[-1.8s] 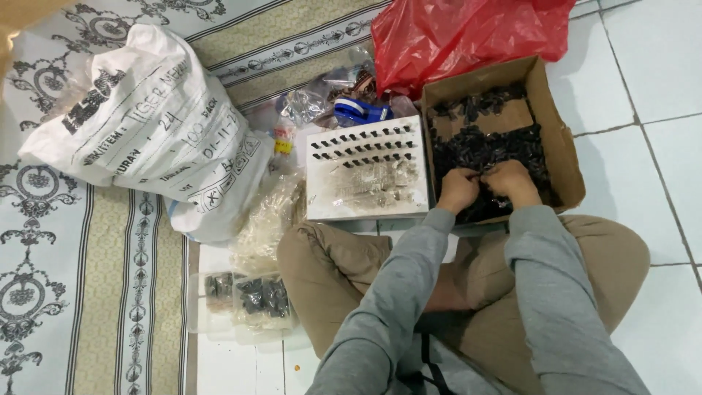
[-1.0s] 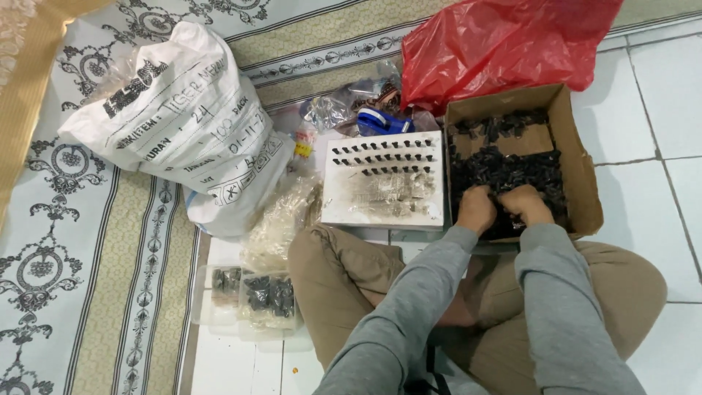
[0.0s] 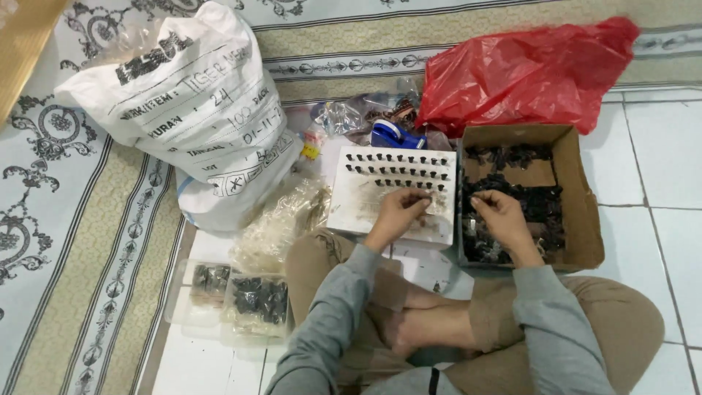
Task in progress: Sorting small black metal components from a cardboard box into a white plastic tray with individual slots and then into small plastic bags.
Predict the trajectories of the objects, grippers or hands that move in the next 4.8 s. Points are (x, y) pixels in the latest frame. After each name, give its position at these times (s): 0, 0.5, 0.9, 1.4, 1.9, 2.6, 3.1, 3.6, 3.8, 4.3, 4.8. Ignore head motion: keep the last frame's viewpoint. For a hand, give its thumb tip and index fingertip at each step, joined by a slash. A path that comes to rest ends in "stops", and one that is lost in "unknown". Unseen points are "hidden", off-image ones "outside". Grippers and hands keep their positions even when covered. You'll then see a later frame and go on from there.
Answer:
small black metal component: (474, 199) (380, 193) (375, 187) (376, 185) (367, 183) (352, 174) (358, 181) (361, 181) (362, 182) (367, 183) (362, 177)
left hand: (430, 204)/(429, 197) (374, 197)/(378, 193) (372, 189)/(375, 185) (371, 189)/(374, 184) (370, 186)/(371, 181) (348, 185)/(350, 175) (350, 204)/(349, 185) (350, 203)/(348, 185) (351, 202)/(349, 184) (361, 190)/(365, 178) (355, 185)/(358, 179)
right hand: (476, 202)/(475, 200) (385, 195)/(383, 193) (379, 189)/(378, 188) (381, 189)/(382, 186) (366, 186)/(366, 184) (361, 177)/(361, 172) (362, 182)/(364, 179) (365, 188)/(362, 177) (367, 184)/(366, 173) (384, 181)/(382, 173) (368, 180)/(368, 173)

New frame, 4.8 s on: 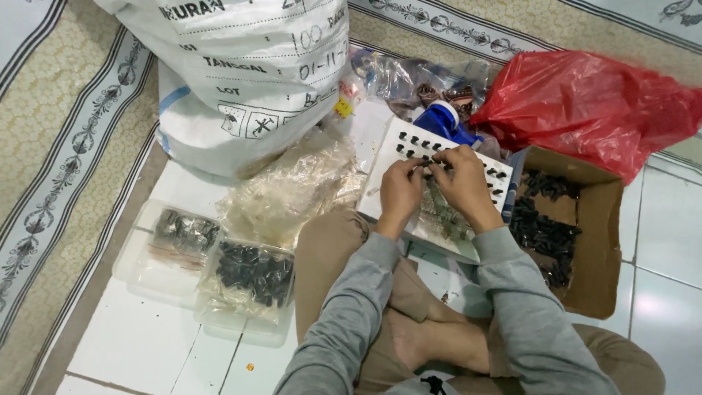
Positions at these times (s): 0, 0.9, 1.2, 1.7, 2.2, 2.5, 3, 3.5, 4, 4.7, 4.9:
left hand: (420, 170)/(423, 164) (409, 179)/(412, 168) (406, 177)/(409, 169) (406, 175)/(409, 165) (416, 167)/(410, 173) (442, 189)/(433, 203) (546, 268)/(553, 264) (527, 250)/(525, 250) (548, 242)/(550, 239) (527, 250)/(525, 251) (527, 248)/(524, 251)
right hand: (434, 168)/(435, 161) (425, 171)/(425, 164) (422, 169)/(422, 163) (420, 172)/(421, 162) (469, 186)/(474, 175) (565, 243)/(569, 235) (543, 266)/(546, 256) (553, 253)/(550, 251) (547, 243)/(541, 252) (541, 252)/(536, 259) (544, 247)/(542, 256)

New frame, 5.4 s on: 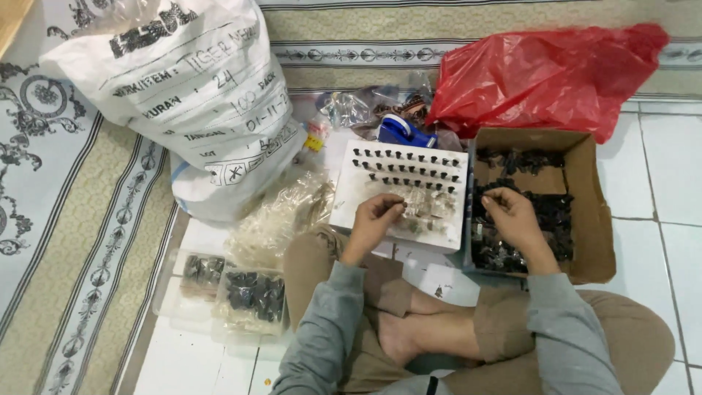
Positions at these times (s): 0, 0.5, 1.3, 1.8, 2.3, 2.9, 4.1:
small black metal component: (484, 197) (377, 184) (372, 180) (360, 168) (356, 179) stops
left hand: (400, 209)/(403, 202) (367, 188)/(370, 183) (364, 183)/(366, 178) (335, 191)/(334, 180) (347, 197)/(343, 180) (346, 190)/(337, 178) (520, 234)/(523, 231)
right hand: (487, 200)/(484, 197) (380, 185)/(378, 185) (373, 183)/(370, 181) (360, 169)/(358, 165) (357, 180)/(355, 176) (366, 181)/(366, 173) (543, 236)/(540, 241)

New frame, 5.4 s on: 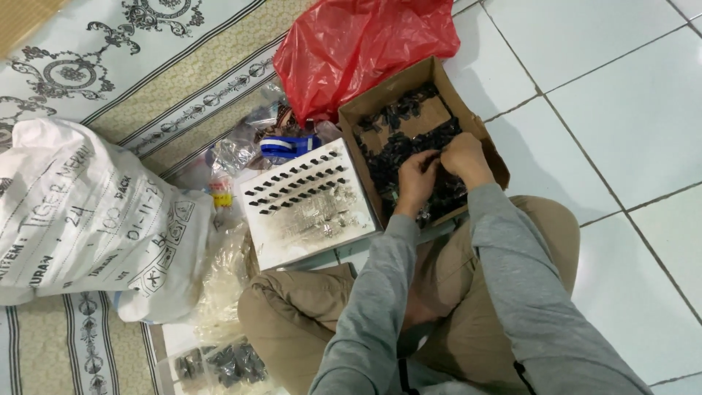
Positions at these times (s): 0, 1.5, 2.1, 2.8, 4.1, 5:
small black metal component: hidden hidden hidden (401, 150) (275, 224) (256, 225)
left hand: (436, 161)/(436, 152) (415, 169)/(419, 162) (420, 176)/(425, 170) (370, 181)/(370, 172) (256, 244)/(253, 237) (240, 249)/(234, 241)
right hand: (449, 151)/(451, 159) (432, 158)/(434, 167) (441, 169)/(445, 176) (397, 154)/(396, 160) (256, 239)/(254, 240) (236, 246)/(235, 244)

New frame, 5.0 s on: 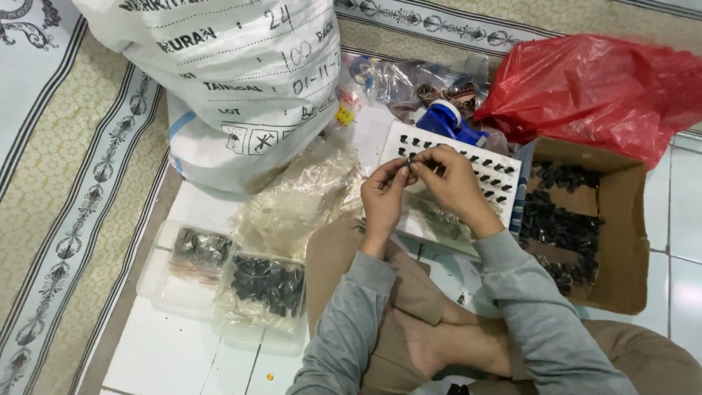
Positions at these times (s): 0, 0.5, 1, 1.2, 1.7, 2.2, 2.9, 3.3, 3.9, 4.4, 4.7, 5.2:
small clear plastic bag: hidden hidden hidden hidden hidden hidden (335, 179) (347, 189) (309, 200) (339, 213) (442, 247) (489, 267)
left hand: (404, 171)/(403, 160) (390, 184)/(384, 166) (397, 185)/(390, 166) (395, 184)/(390, 166) (390, 164)/(388, 171) (356, 163)/(337, 154) (349, 186)/(335, 192) (318, 181)/(319, 175) (321, 205)/(320, 203) (322, 219)/(332, 204) (408, 235)/(421, 227) (538, 324)/(518, 290)
right hand: (417, 167)/(415, 164) (403, 162)/(405, 160) (398, 163)/(401, 162) (398, 163)/(399, 160) (428, 150)/(430, 142) (513, 271)/(516, 263) (537, 268)/(531, 266) (531, 271)/(524, 267) (521, 272)/(513, 267) (500, 267)/(495, 260) (493, 274)/(483, 263) (504, 281)/(503, 267)

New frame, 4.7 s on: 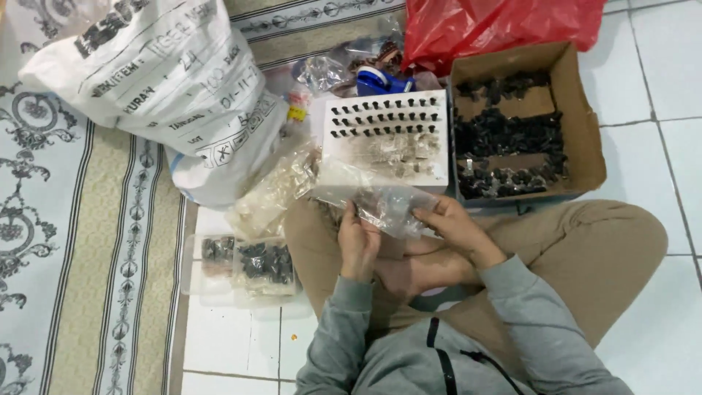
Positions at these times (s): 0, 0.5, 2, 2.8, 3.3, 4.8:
small clear plastic bag: (373, 202) (396, 204) (410, 211) (435, 222) (426, 217) (424, 208)
left hand: (349, 201)/(361, 192) (445, 239)/(425, 216) (430, 236)/(424, 234) (423, 221)/(425, 226) (429, 234)/(421, 208) (403, 204)/(406, 183)
right hand: (411, 210)/(405, 204) (417, 213)/(416, 201) (441, 234)/(445, 238) (445, 206)/(439, 198) (444, 205)/(438, 193) (443, 197)/(437, 191)

